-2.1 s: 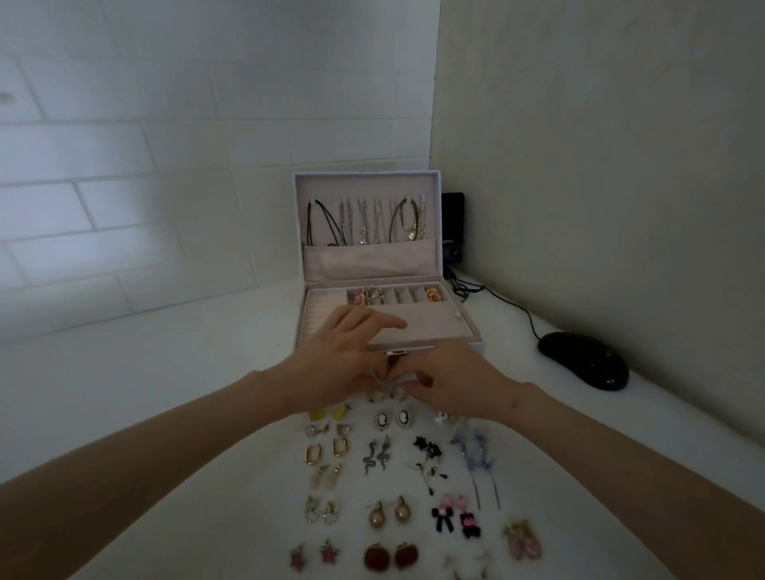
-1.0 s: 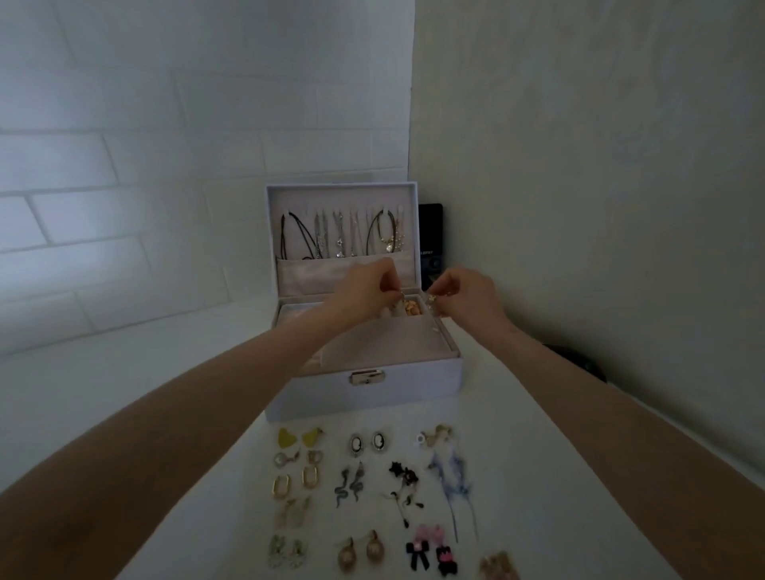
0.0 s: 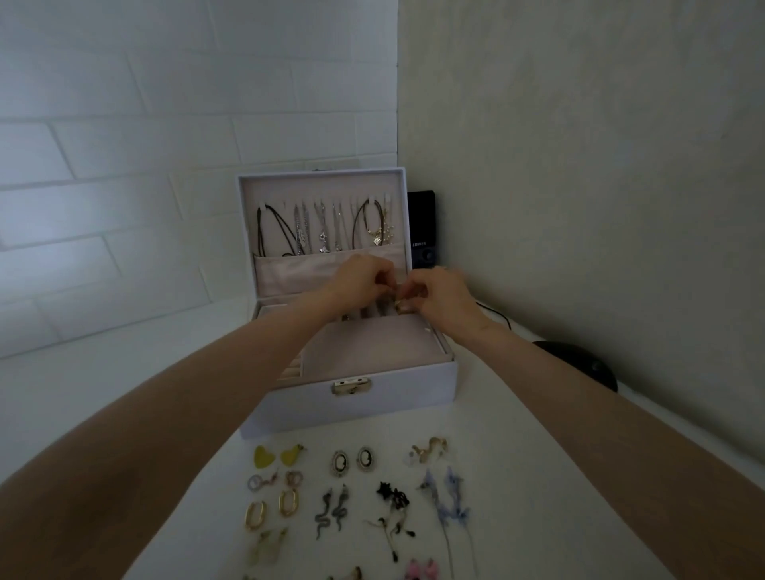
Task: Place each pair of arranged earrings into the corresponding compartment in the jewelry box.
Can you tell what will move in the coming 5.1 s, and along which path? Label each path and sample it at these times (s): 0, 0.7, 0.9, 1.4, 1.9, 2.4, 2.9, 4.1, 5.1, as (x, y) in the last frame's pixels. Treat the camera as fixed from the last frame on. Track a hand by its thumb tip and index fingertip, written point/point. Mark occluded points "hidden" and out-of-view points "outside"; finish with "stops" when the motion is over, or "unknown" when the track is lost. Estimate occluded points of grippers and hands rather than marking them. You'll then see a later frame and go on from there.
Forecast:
oval black cameo earring: (339, 462) (339, 462) (339, 462) (339, 462) (339, 462) (339, 462) (339, 462) (341, 311) (354, 306)
oval black cameo earring: (365, 458) (365, 458) (365, 458) (365, 458) (365, 458) (365, 458) (365, 458) (390, 331) (371, 304)
left hand: (390, 288)/(390, 285) (381, 294)/(386, 287) (377, 289)/(382, 284) (394, 304)/(386, 300) (385, 301)/(389, 295) (364, 299)/(384, 286) (363, 392)/(360, 386) (336, 303)/(341, 301) (355, 295)/(367, 296)
right hand: (405, 309)/(400, 299) (405, 305)/(391, 298) (418, 296)/(401, 295) (417, 300)/(399, 293) (420, 302)/(394, 295) (415, 301)/(403, 293) (403, 381)/(394, 381) (387, 336)/(394, 327) (371, 303)/(372, 294)

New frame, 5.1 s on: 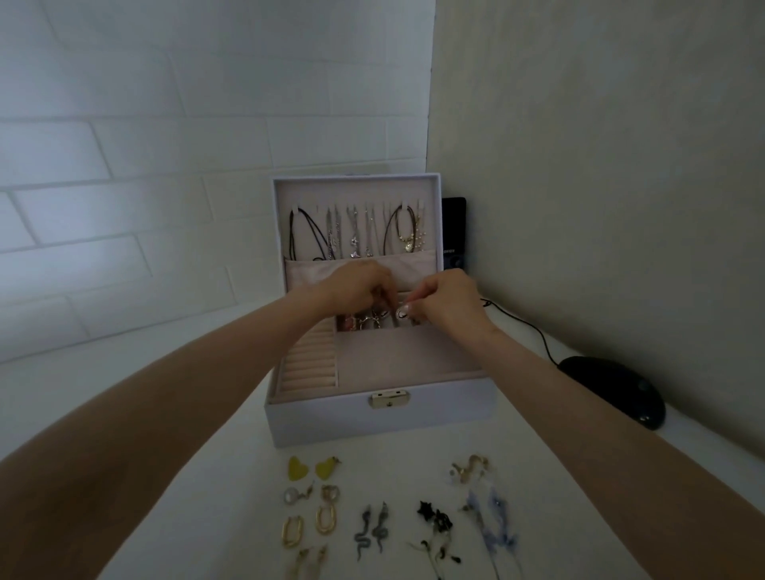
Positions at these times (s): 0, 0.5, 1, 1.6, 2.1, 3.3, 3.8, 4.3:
oval black cameo earring: (403, 312) (388, 316) stops
white flower and gold earring: (458, 472) (458, 472) (458, 472) (458, 472) (452, 455) (375, 280) stops
white flower and gold earring: (478, 464) (478, 464) (478, 464) (478, 464) (476, 436) (408, 296) (412, 306) (406, 314)
left hand: (384, 302)/(397, 303) (377, 280)/(383, 280) (380, 287)/(379, 285) (463, 426)/(456, 409) (460, 455)/(471, 423) (383, 279)/(377, 280) stops
right hand: (404, 311)/(404, 302) (399, 309)/(397, 307) (402, 312)/(402, 307) (468, 460)/(460, 446) (481, 445)/(473, 438) (408, 294)/(412, 292) (420, 301)/(409, 296) (416, 306)/(401, 306)

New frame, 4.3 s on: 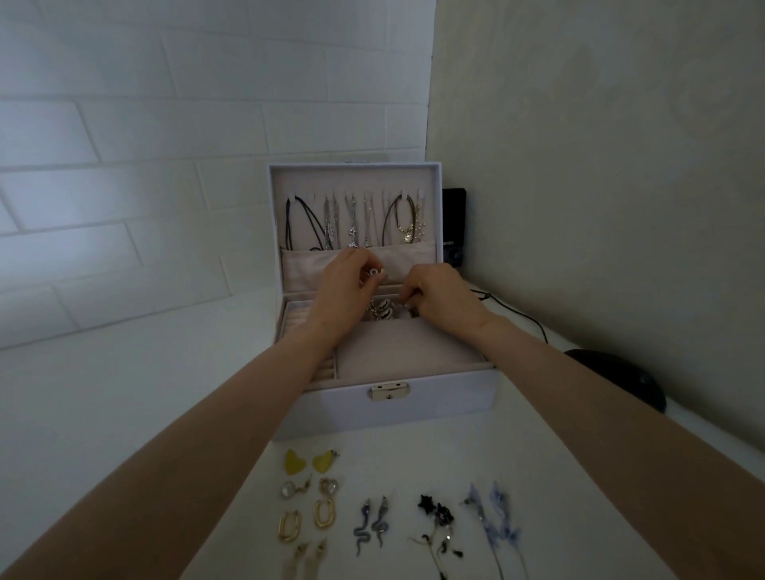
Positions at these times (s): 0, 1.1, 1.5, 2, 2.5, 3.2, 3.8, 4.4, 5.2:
white flower and gold earring: (374, 273) (398, 280) (400, 288) (406, 286) (403, 289) (403, 306) stops
left hand: (382, 273)/(376, 272) (390, 271)/(391, 271) (391, 290)/(391, 275) (397, 292)/(394, 272) (399, 304)/(394, 281) (377, 272)/(385, 267) (375, 268)/(385, 263) (365, 287)/(385, 280) (288, 311)/(278, 289)
right hand: (416, 298)/(400, 298) (413, 286)/(405, 278) (413, 286)/(398, 281) (411, 288)/(408, 278) (409, 297)/(402, 279) (419, 308)/(399, 306) (425, 293)/(406, 280) (409, 299)/(406, 293) (463, 318)/(456, 296)

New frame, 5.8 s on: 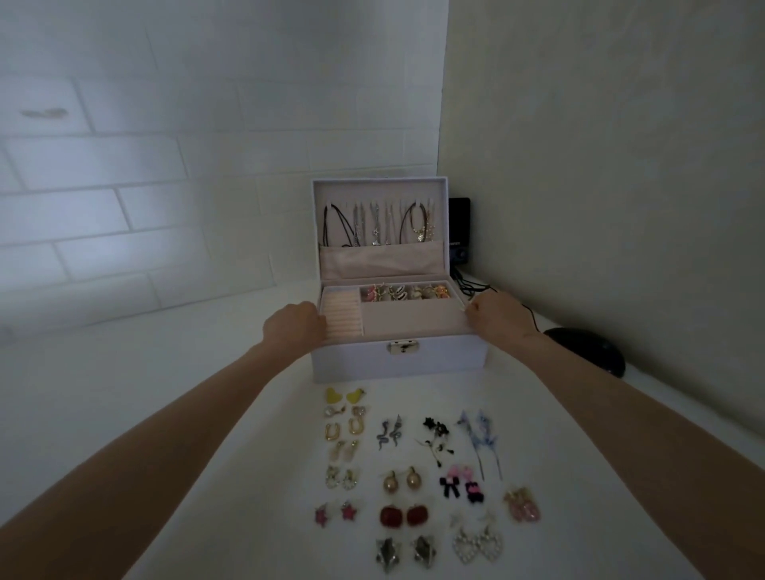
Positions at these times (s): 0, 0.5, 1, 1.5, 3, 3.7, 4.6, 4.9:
yellow heart earring: (332, 396) (332, 396) (332, 396) (333, 394) (338, 297) stops
yellow heart earring: (355, 395) (355, 395) (355, 395) (356, 394) (356, 281) (347, 293) stops
left hand: (315, 313)/(304, 321) (315, 319)/(305, 327) (328, 369)/(307, 381) (329, 383)/(315, 394) (338, 290)/(337, 284) (333, 284)/(336, 283) (335, 290)/(326, 287) (340, 291)/(331, 286)
right hand: (477, 305)/(479, 321) (479, 312)/(486, 326) (356, 361)/(358, 362) (354, 380)/(357, 378) (355, 283)/(350, 275) (349, 295)/(342, 286) (350, 288)/(343, 289) (354, 288)/(343, 292)

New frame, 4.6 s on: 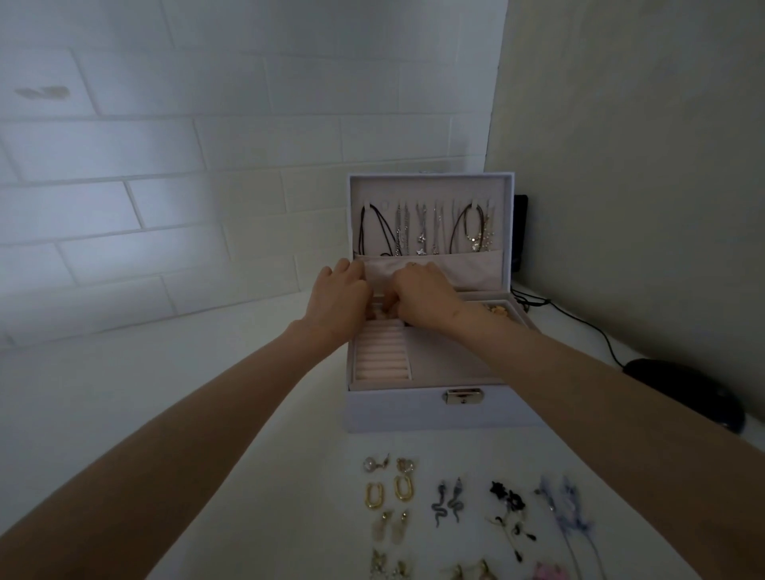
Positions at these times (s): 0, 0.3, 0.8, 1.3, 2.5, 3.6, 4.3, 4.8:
left hand: (371, 303)/(360, 298) (377, 304)/(365, 297) (378, 297)/(369, 297) (369, 297)/(371, 293) (360, 301)/(372, 299) (360, 295)/(362, 303) (364, 309)/(367, 309) (368, 318)/(385, 311)
right hand: (389, 301)/(379, 302) (394, 302)/(380, 305) (377, 303)/(378, 302) (368, 303)/(385, 306) (369, 299)/(371, 296) (374, 301)/(376, 309) (387, 294)/(368, 294) (400, 307)/(380, 305)

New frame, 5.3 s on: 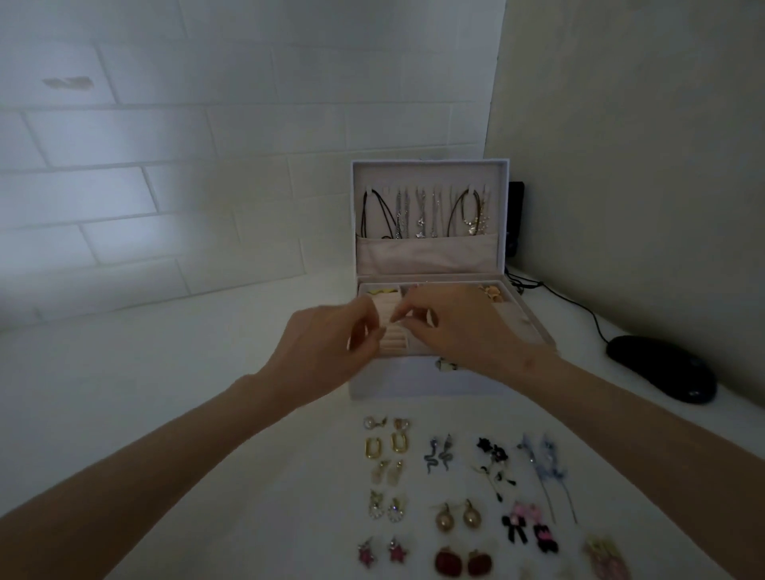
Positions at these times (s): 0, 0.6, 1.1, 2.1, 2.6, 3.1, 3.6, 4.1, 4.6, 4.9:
crystal heart drop earring: (373, 422) hidden hidden (369, 414) (386, 379) (392, 365) (399, 369) (378, 294) (373, 299) hidden
crystal heart drop earring: (402, 425) hidden hidden hidden (434, 419) (440, 423) (432, 420) (413, 320) (392, 291) (389, 297)
left hand: (380, 327)/(370, 329) (386, 409)/(386, 401) (390, 404)/(379, 395) (378, 398)/(376, 404) (384, 384)/(386, 379) (385, 369)/(389, 367) (396, 372)/(397, 369) (379, 297)/(379, 295) (374, 283)/(378, 284) (371, 280)/(373, 278)
right hand: (400, 318)/(393, 319) (391, 402)/(383, 403) (390, 400)/(389, 397) (405, 400)/(405, 396) (421, 399)/(419, 401) (437, 420)/(433, 414) (436, 417)/(432, 412) (416, 325)/(414, 316) (398, 290)/(385, 288) (388, 289)/(379, 278)

